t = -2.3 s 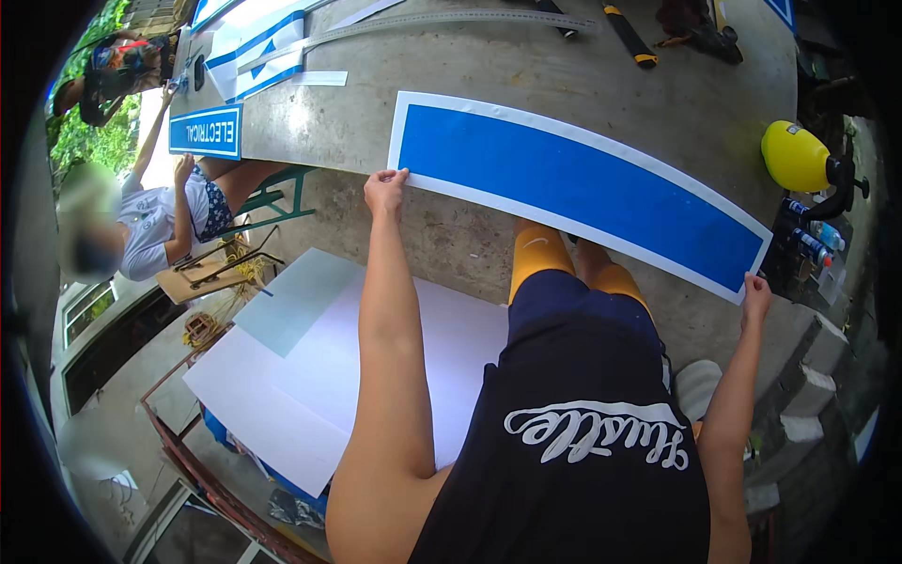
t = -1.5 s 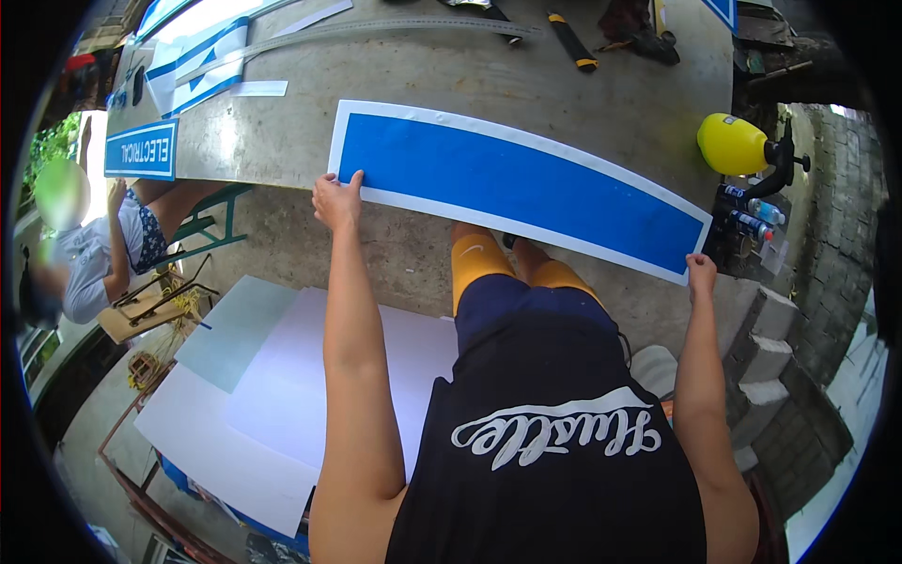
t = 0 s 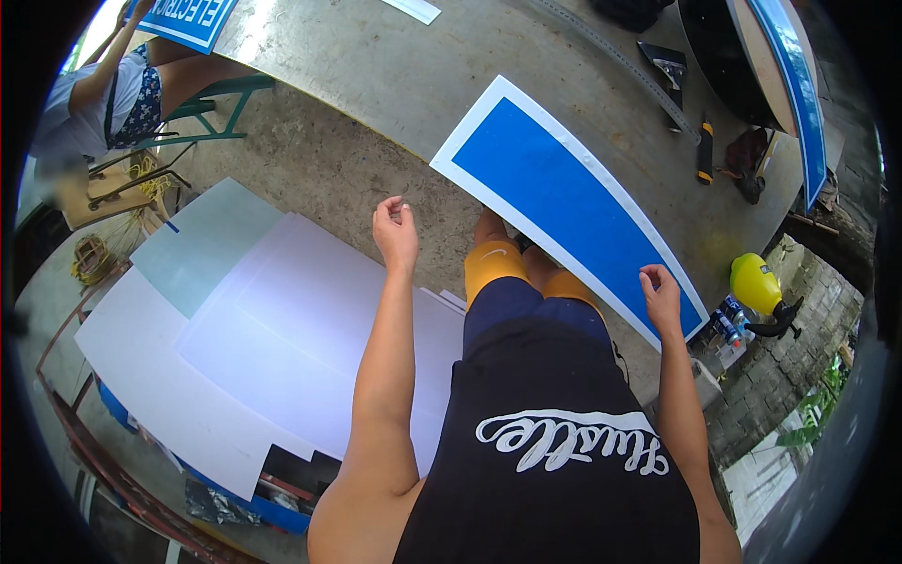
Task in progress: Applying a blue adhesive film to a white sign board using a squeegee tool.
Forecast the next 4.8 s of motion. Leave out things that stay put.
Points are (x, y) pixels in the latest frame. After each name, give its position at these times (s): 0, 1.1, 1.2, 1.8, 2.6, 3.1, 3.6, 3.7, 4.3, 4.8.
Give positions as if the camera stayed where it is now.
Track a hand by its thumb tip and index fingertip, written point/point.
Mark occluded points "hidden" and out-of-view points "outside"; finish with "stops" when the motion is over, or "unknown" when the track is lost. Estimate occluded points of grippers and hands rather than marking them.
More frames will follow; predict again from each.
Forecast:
left hand: (406, 207)/(399, 200) (392, 207)/(389, 204) (392, 208)/(388, 204) (393, 208)/(390, 204) (397, 198)/(394, 194) (404, 185)/(397, 168) (525, 232)/(539, 212) (552, 245)/(568, 227) (599, 287)/(617, 276) (583, 271)/(598, 258)
right hand: (643, 275)/(644, 272) (629, 272)/(631, 271) (629, 272)/(631, 271) (627, 273)/(628, 271) (624, 277)/(626, 274) (609, 290)/(609, 288) (623, 326)/(622, 324) (622, 332)/(621, 330) (637, 344)/(636, 342) (643, 343)/(644, 338)

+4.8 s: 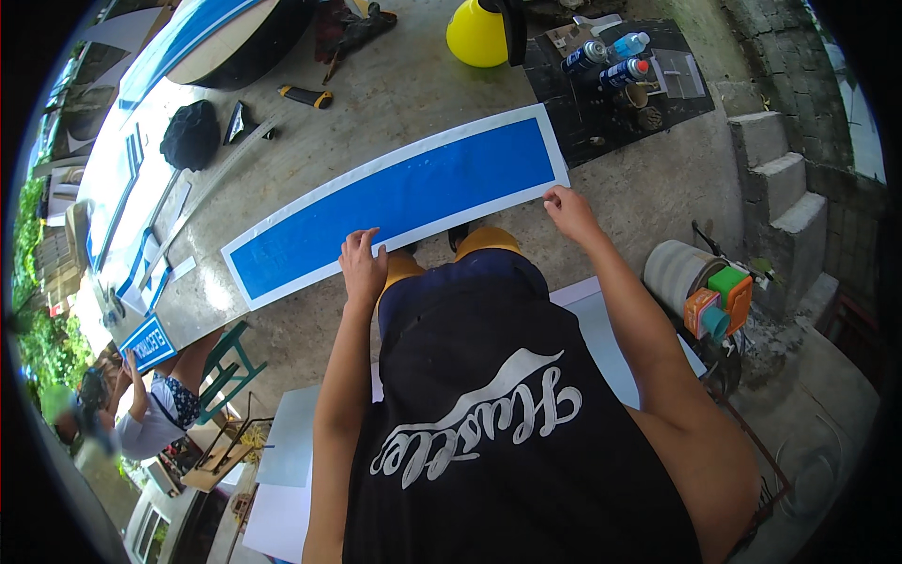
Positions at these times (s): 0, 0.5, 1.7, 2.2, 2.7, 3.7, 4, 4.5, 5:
squeegee with metal head and black handle: (240, 123) (240, 123) (240, 123) (240, 123) (240, 123) (240, 123) (240, 123) (245, 121) (251, 104)
left hand: (382, 248)/(377, 229) (400, 250)/(395, 226) (464, 220)/(469, 186) (462, 200)/(461, 163) (383, 262)/(374, 237) (345, 343)/(337, 337) (333, 367)/(332, 364) (346, 393)/(346, 389) (357, 404)/(357, 400)
right hand: (546, 204)/(547, 198) (542, 198)/(535, 171) (531, 194)/(521, 168) (524, 177)/(515, 150) (571, 175)/(571, 162) (428, 214)/(420, 197) (375, 219)/(369, 206) (269, 114)/(269, 100) (272, 107)/(275, 94)

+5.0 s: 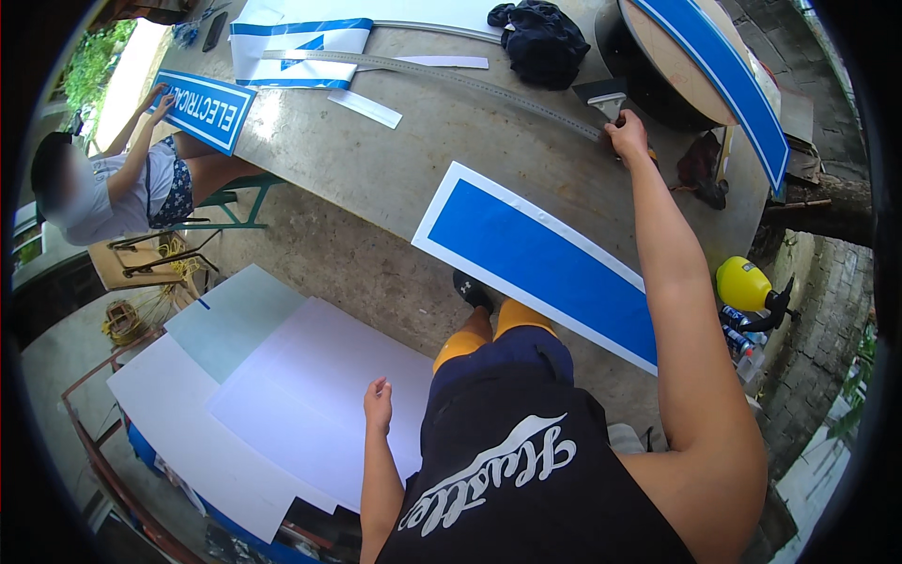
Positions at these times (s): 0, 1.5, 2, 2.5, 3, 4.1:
squeegee with metal head and black handle: (607, 103) (637, 329) (552, 232) (645, 313) (626, 322) (664, 337)
left hand: (387, 384)/(383, 377) (462, 392)/(457, 385) (444, 399)/(439, 390) (443, 364)/(440, 354) (438, 396)/(435, 389) (466, 380)/(460, 370)
right hand: (608, 125)/(616, 118) (646, 328)/(639, 312) (569, 234)/(563, 225) (653, 322)/(646, 304) (636, 330)/(627, 313) (670, 342)/(661, 328)

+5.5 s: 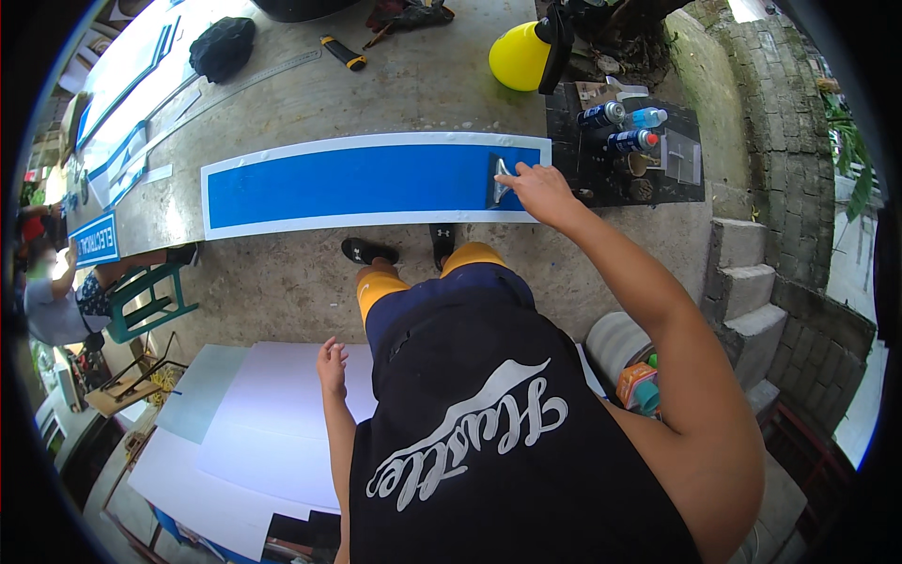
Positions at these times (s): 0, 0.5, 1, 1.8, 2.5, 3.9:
squeegee with metal head and black handle: (500, 182) (509, 175) (539, 176) (564, 190) (574, 205) (253, 199)
left hand: (337, 344)/(335, 338) (338, 346)/(334, 339) (336, 338)/(334, 331) (347, 346)/(344, 339) (342, 351)/(339, 344) (287, 347)/(289, 340)
right hand: (520, 185)/(502, 180) (528, 176)/(509, 173) (561, 185)/(543, 177) (584, 200)/(568, 187) (589, 206)/(571, 201) (271, 196)/(261, 192)

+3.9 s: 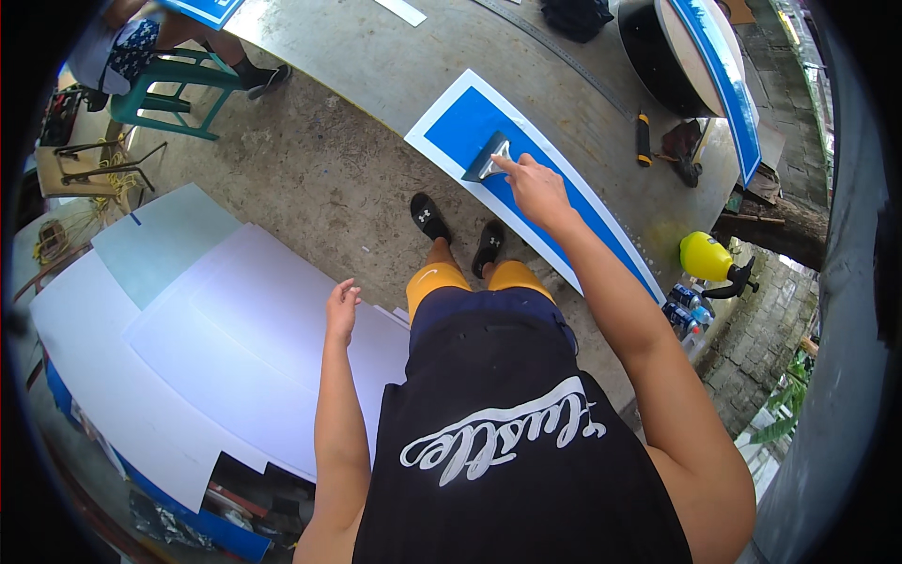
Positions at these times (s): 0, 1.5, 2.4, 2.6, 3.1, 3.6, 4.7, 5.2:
squeegee with metal head and black handle: (492, 157) (457, 126) (501, 99) (487, 93) (341, 222) (395, 212) (672, 171) (659, 139)
left hand: (353, 289)/(353, 279) (361, 294)/(360, 283) (369, 327)/(367, 317) (380, 339)/(377, 330) (381, 328)/(379, 319) (357, 286)/(356, 278) (374, 297)/(368, 286) (378, 349)/(371, 341)
right hand: (520, 180)/(505, 161) (488, 141)/(472, 124) (533, 101)/(508, 96) (520, 91)/(493, 90) (373, 213)/(345, 221) (429, 226)/(403, 211) (663, 188)/(677, 184) (655, 156)/(673, 148)

